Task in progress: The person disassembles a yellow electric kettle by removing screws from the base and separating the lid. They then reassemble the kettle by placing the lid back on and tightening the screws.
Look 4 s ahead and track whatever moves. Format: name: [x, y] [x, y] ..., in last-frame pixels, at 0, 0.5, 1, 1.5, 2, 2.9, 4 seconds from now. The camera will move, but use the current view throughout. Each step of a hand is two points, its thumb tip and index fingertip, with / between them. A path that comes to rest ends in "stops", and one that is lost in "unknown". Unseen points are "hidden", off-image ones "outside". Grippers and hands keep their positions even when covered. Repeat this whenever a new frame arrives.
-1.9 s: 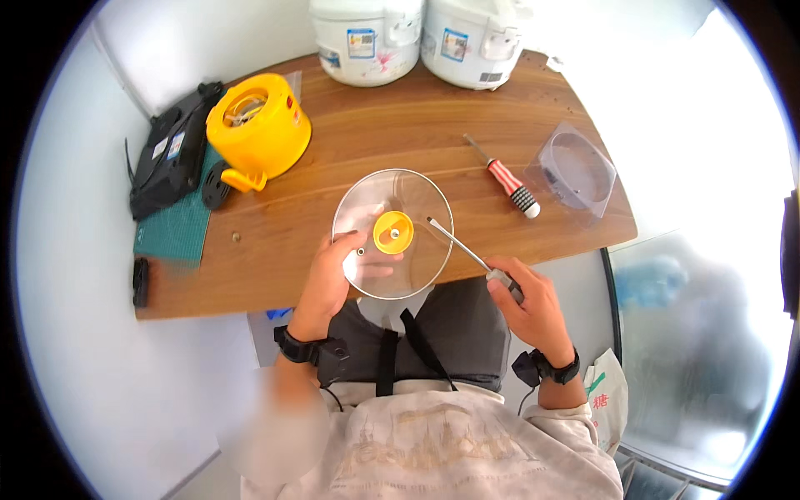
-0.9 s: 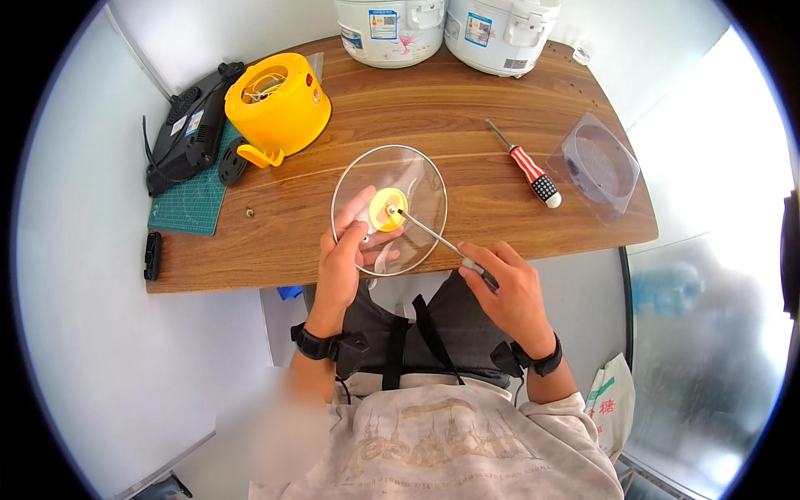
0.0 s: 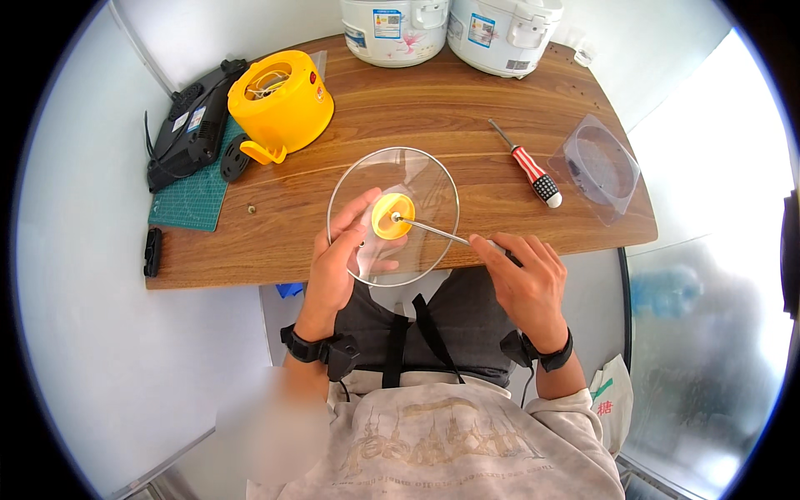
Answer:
glass lid with yellow knob: [394, 216] [393, 218] [397, 225] [384, 217] [380, 204] [384, 204] [387, 210]
gray-handled screwdriver: [465, 241] [465, 243] [467, 243] [451, 254] [429, 278] [436, 273] [462, 224]
right hand: [497, 264]/[476, 239] [497, 267]/[475, 240] [511, 266]/[479, 240] [480, 281]/[460, 252] [424, 300]/[415, 274] [433, 295]/[428, 268] [498, 250]/[469, 215]

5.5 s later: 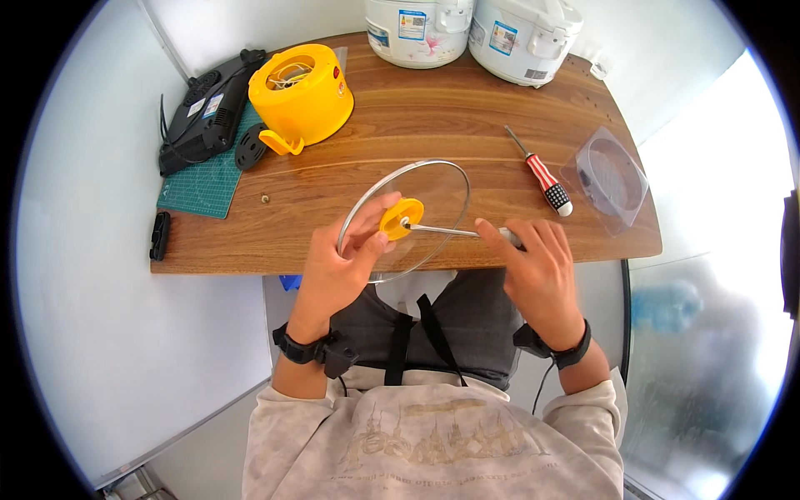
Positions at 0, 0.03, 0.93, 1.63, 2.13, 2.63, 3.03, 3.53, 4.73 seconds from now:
glass lid with yellow knob: [402, 220] [403, 219] [387, 202] [396, 211] [398, 214] [403, 220] [404, 212] [411, 214] [401, 221]
gray-handled screwdriver: [475, 234] [474, 236] [430, 277] [464, 240] [469, 240] [472, 239] [451, 256] [444, 279] [468, 245]
left hand: [386, 233]/[391, 194] [386, 233]/[390, 194] [369, 224]/[367, 190] [380, 224]/[381, 185] [383, 227]/[385, 190] [385, 235]/[390, 196] [380, 238]/[391, 196] [387, 232]/[401, 194] [385, 233]/[388, 194]
right hand: [511, 252]/[486, 218] [506, 256]/[482, 223] [441, 278]/[412, 284] [477, 252]/[473, 238] [490, 252]/[479, 233] [502, 256]/[482, 227] [457, 271]/[454, 257] [447, 272]/[425, 289] [486, 254]/[477, 235]

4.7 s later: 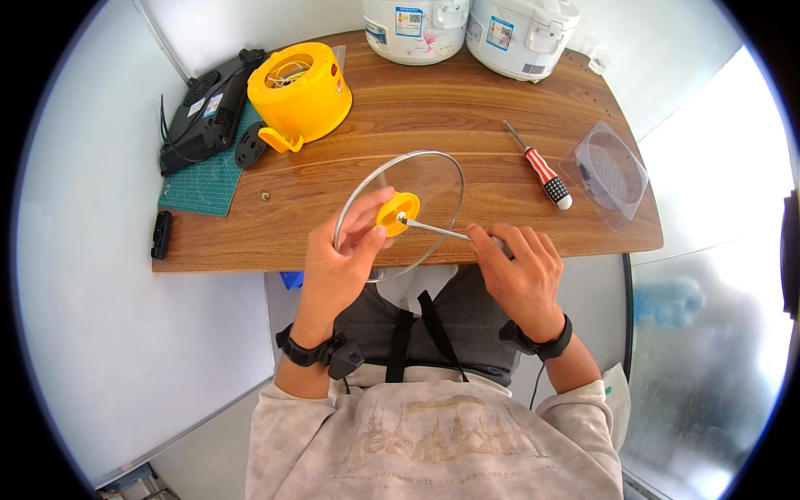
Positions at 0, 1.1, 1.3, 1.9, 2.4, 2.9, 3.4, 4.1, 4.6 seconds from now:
glass lid with yellow knob: [400, 215] [390, 192] [390, 183] [398, 156] [413, 159] [416, 181] [402, 181] stops
gray-handled screwdriver: [468, 239] [467, 222] [472, 213] [452, 213] [448, 231] [482, 230] [467, 207] [471, 205] [471, 198]
left hand: [384, 227]/[387, 188] [375, 206]/[375, 165] [370, 199]/[372, 156] [374, 185]/[380, 140] [387, 180]/[403, 142] [400, 191]/[404, 156] [385, 191]/[390, 156] stops
right hand: [486, 247]/[476, 229] [490, 239]/[475, 212] [495, 231]/[481, 203] [449, 223]/[447, 223] [444, 219]/[432, 246] [485, 232]/[477, 217] [489, 223]/[469, 195] [487, 218]/[467, 191] [489, 212]/[468, 184]

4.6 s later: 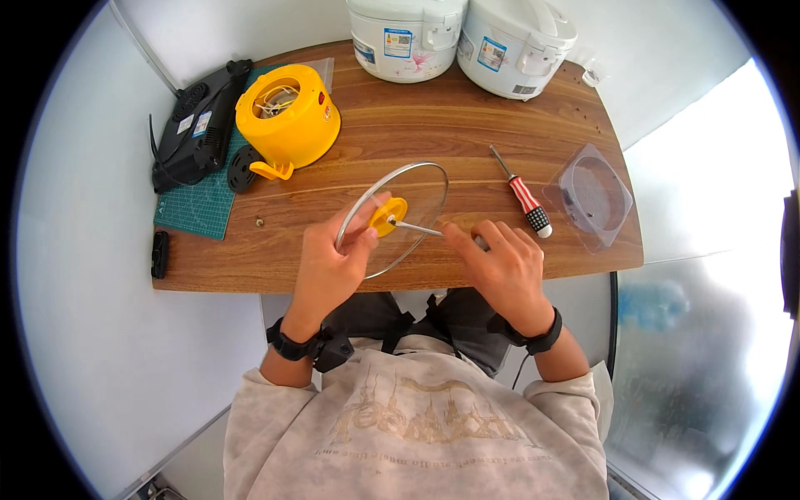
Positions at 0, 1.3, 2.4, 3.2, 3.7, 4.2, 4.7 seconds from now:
glass lid with yellow knob: [390, 219] [364, 207] [375, 213] [376, 189] [376, 206] [360, 220] [372, 215]
gray-handled screwdriver: [454, 236] [430, 238] [450, 235] [414, 255] [421, 250] [414, 252] [423, 252]
left hand: [372, 230]/[380, 195] [349, 218]/[351, 182] [355, 228]/[363, 187] [361, 214]/[365, 170] [344, 230]/[365, 183] [366, 231]/[367, 199] [352, 203]/[375, 213]
right hand: [471, 248]/[451, 225] [444, 252]/[426, 224] [458, 250]/[435, 217] [404, 238]/[383, 250] [412, 249]/[400, 251] [407, 258]/[397, 248] [412, 252]/[406, 245]

